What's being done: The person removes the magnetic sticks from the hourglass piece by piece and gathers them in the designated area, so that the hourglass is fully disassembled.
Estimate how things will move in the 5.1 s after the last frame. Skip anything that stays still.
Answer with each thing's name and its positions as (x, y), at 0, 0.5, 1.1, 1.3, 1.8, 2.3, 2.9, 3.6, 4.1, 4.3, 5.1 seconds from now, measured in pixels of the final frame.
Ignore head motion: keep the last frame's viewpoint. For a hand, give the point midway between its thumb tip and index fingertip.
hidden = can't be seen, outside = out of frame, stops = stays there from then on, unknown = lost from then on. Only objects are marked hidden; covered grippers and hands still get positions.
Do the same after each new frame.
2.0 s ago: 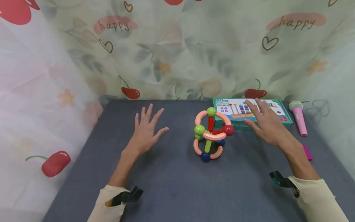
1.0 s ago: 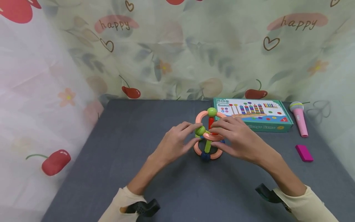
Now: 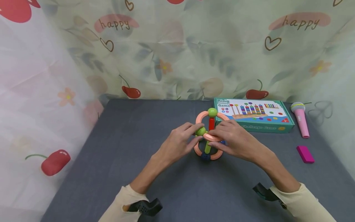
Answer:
green magnetic ball: (201, 131) (200, 131) (201, 132) (201, 133) (200, 134) (198, 133) (191, 128) (153, 131) (125, 123) (125, 116) (126, 112)
peach curved magnetic stick: (213, 138) (213, 138) (213, 138) (213, 138) (213, 138) (213, 138) (213, 138) (212, 139) (217, 142) (219, 143) (219, 146)
left hand: (202, 133) (202, 133) (202, 133) (202, 134) (202, 133) (200, 132) (193, 127) (157, 131) (129, 122) (128, 116) (130, 113)
right hand: (207, 141) (206, 141) (207, 142) (207, 142) (208, 142) (208, 143) (208, 143) (207, 144) (207, 144) (208, 144) (214, 149)

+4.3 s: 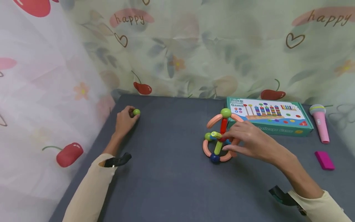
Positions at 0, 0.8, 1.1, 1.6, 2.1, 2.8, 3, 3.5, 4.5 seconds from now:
lime green magnetic stick: (216, 134) (216, 134) (216, 134) (216, 134) (215, 133) (213, 132) (213, 131) (191, 119) (127, 131)
left hand: (139, 112) (140, 109) (137, 103) (197, 110) (220, 129) (217, 135) (215, 132) (194, 120) (129, 132)
right hand: (222, 145) (228, 150) (227, 148) (225, 143) (226, 142) (227, 142) (227, 143) (227, 143) (224, 145)

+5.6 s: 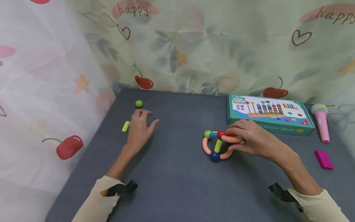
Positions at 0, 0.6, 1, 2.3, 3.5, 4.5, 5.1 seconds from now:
peach curved magnetic stick: (231, 139) (236, 139) (238, 139) (218, 126) (174, 103) (170, 105) (170, 105)
magnetic stick-and-ball hourglass: (218, 144) (224, 152) (223, 152) (219, 145) (219, 145) (218, 144) (212, 138)
left hand: (157, 118) (237, 141) (239, 140) (218, 126) (174, 105) (217, 128) (239, 151)
right hand: (226, 142) (242, 140) (240, 141) (242, 140) (242, 142) (240, 140) (236, 137)

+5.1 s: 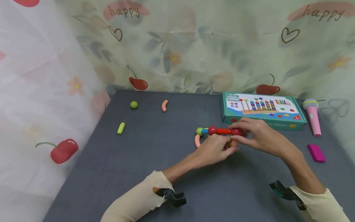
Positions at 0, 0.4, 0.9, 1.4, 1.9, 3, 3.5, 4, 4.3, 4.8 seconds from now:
peach curved magnetic stick: hidden (228, 140) (220, 136) (189, 112) (172, 101) hidden (167, 104) stops
red magnetic ball: (237, 133) (235, 133) (236, 132) (236, 132) (236, 132) (236, 131) (236, 130) (234, 128) (231, 130) (211, 133)
red magnetic stick: (224, 131) (222, 131) (226, 131) (223, 131) (223, 131) (223, 131) (225, 131) (225, 129) (221, 130) (215, 130)
magnetic stick-and-ball hourglass: (207, 136) (206, 136) (211, 140) (211, 140) (211, 140) (211, 140) (215, 145) (216, 145) (216, 146) (212, 144)
left hand: (233, 148) (226, 146) (221, 141) (192, 114) (173, 101) (177, 103) (226, 132) (233, 130) (231, 132) (213, 134)
right hand: (230, 135) (228, 135) (229, 136) (228, 136) (229, 136) (230, 135) (230, 134) (234, 130) (225, 128) (209, 132)

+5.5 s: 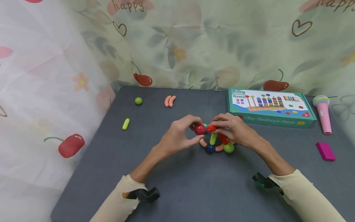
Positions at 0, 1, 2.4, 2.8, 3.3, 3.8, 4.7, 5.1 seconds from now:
red magnetic ball: (200, 129) (144, 101) stops
red magnetic stick: (211, 128) (212, 129) (212, 129) (213, 129) (202, 125) (137, 119) (134, 124) (133, 121)
left hand: (202, 130) (148, 102) (217, 129) (213, 129) (200, 127) (139, 122) (135, 123) (134, 123)

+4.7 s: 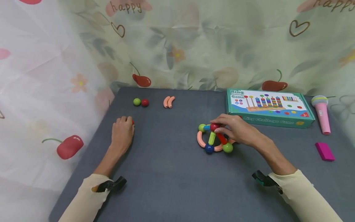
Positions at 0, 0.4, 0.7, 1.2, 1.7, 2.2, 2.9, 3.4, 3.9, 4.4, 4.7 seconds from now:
peach curved magnetic stick: (232, 141) (232, 141) (232, 141) (232, 141) hidden hidden (236, 158) (223, 159) (222, 155) (212, 156) (213, 153)
left hand: (134, 124) (133, 124) (145, 125) (209, 142) (227, 144) (227, 142) (224, 152) (218, 158) (219, 162) (210, 161) (210, 159)
right hand: (211, 127) (212, 127) (216, 128) (229, 141) (228, 143) (229, 142) (228, 147) (224, 140) (218, 143) (216, 145) (216, 146)

